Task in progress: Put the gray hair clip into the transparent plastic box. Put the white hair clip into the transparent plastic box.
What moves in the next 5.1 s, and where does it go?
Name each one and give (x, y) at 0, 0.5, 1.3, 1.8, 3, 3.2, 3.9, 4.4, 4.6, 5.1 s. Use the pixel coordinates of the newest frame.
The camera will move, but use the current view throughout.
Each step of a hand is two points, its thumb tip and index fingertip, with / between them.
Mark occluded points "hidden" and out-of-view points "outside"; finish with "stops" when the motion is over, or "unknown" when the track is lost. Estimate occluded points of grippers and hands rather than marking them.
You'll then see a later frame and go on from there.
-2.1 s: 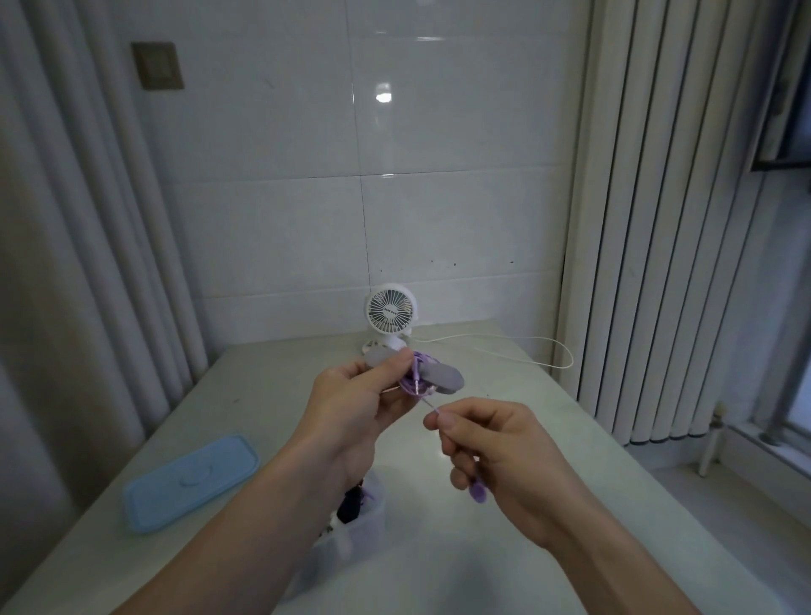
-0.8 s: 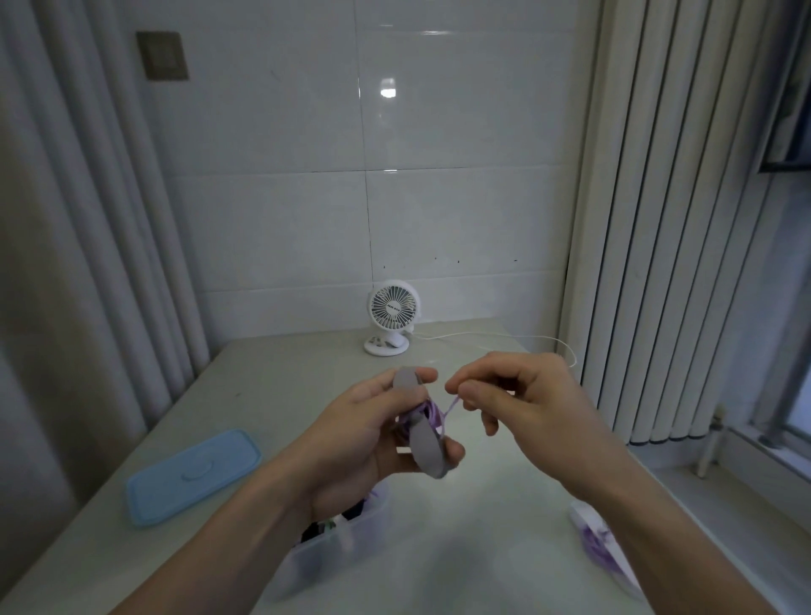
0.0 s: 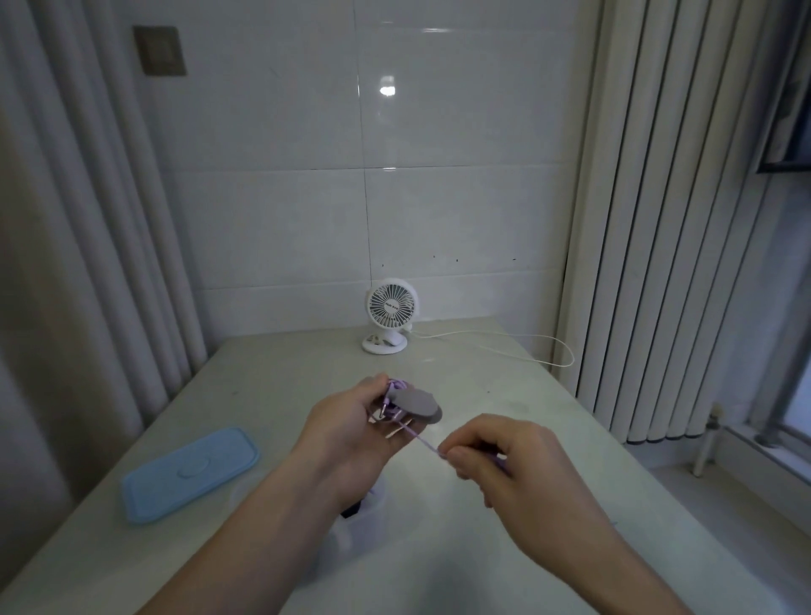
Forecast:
gray clip with purple cord: (403, 401) (431, 436) (429, 446) (428, 446) (315, 475) (318, 485) (298, 498) hidden hidden hidden
white clip with purple cord: (599, 546) (599, 546) (599, 546) (599, 546) (599, 546) (599, 546) (599, 546) (599, 546) (599, 546) (614, 551)
left hand: (397, 379)/(412, 390) (447, 404)/(450, 396) (437, 428)/(461, 443) (424, 422)/(445, 420) (320, 444)/(322, 451) (332, 471)/(324, 476) (319, 482)/(289, 485) (326, 478)/(294, 482) (327, 471)/(299, 470) (349, 461)/(329, 471)
right hand: (452, 451)/(443, 464) (462, 400)/(449, 403) (457, 414)/(452, 403) (447, 420)/(440, 421) (418, 456)/(410, 454) (432, 458)/(424, 456) (471, 474)/(461, 471) (575, 479)/(572, 471) (600, 519)/(605, 503) (594, 538)/(601, 517)

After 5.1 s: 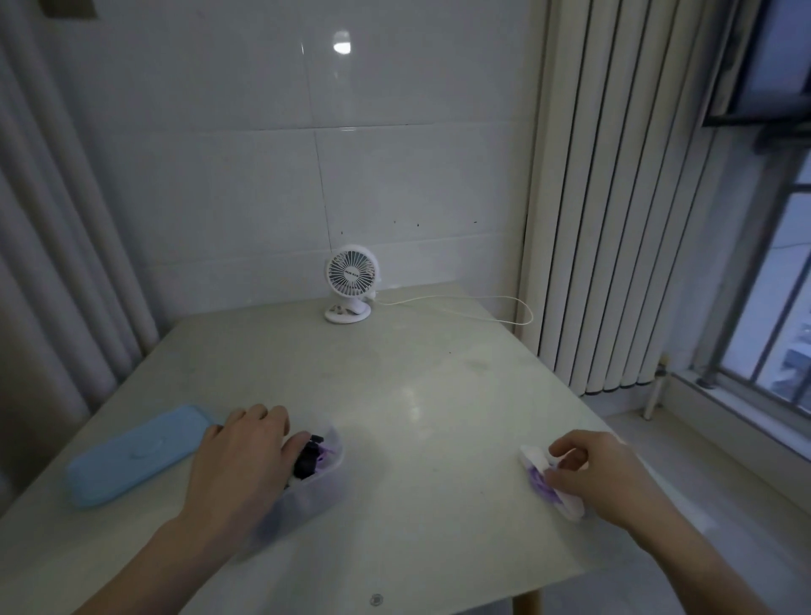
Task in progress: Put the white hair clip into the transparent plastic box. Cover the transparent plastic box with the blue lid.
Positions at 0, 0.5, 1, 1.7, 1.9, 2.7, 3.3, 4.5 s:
white clip with purple cord: (550, 482) (551, 484) (515, 451) (267, 425) (255, 447) (254, 477) (255, 477) hidden
blue plastic lid: (139, 454) (139, 454) (139, 454) (139, 454) (139, 454) (139, 454) (141, 448) (269, 449)
left hand: (305, 426)/(285, 437) (361, 444)/(342, 433) (345, 445)/(335, 425) (216, 468)/(207, 428) (194, 485)/(201, 436) (183, 450)/(185, 431) (114, 496)/(119, 487) (194, 445)/(187, 430)
right hand: (542, 476)/(549, 457) (531, 488)/(537, 466) (502, 460)/(505, 440) (278, 437)/(284, 413) (266, 453)/(274, 437) (255, 465)/(284, 449) (343, 402)/(342, 401) (312, 418)/(321, 426)

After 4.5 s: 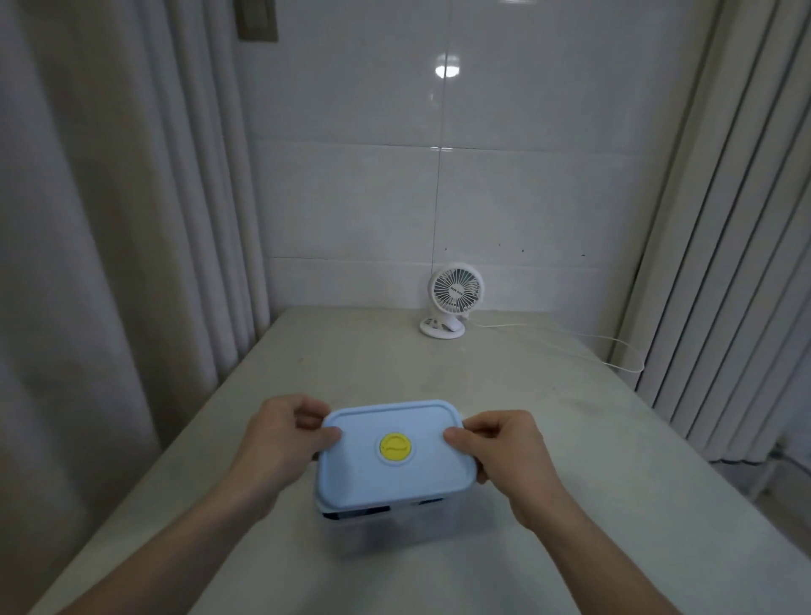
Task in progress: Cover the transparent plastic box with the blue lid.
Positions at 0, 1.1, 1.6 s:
blue plastic lid: (395, 454) (388, 471) (393, 471)
left hand: (335, 435)/(329, 420) (325, 451)/(328, 439) (319, 446)/(331, 436)
right hand: (447, 433)/(454, 443) (444, 439)/(439, 420) (435, 421)/(437, 445)

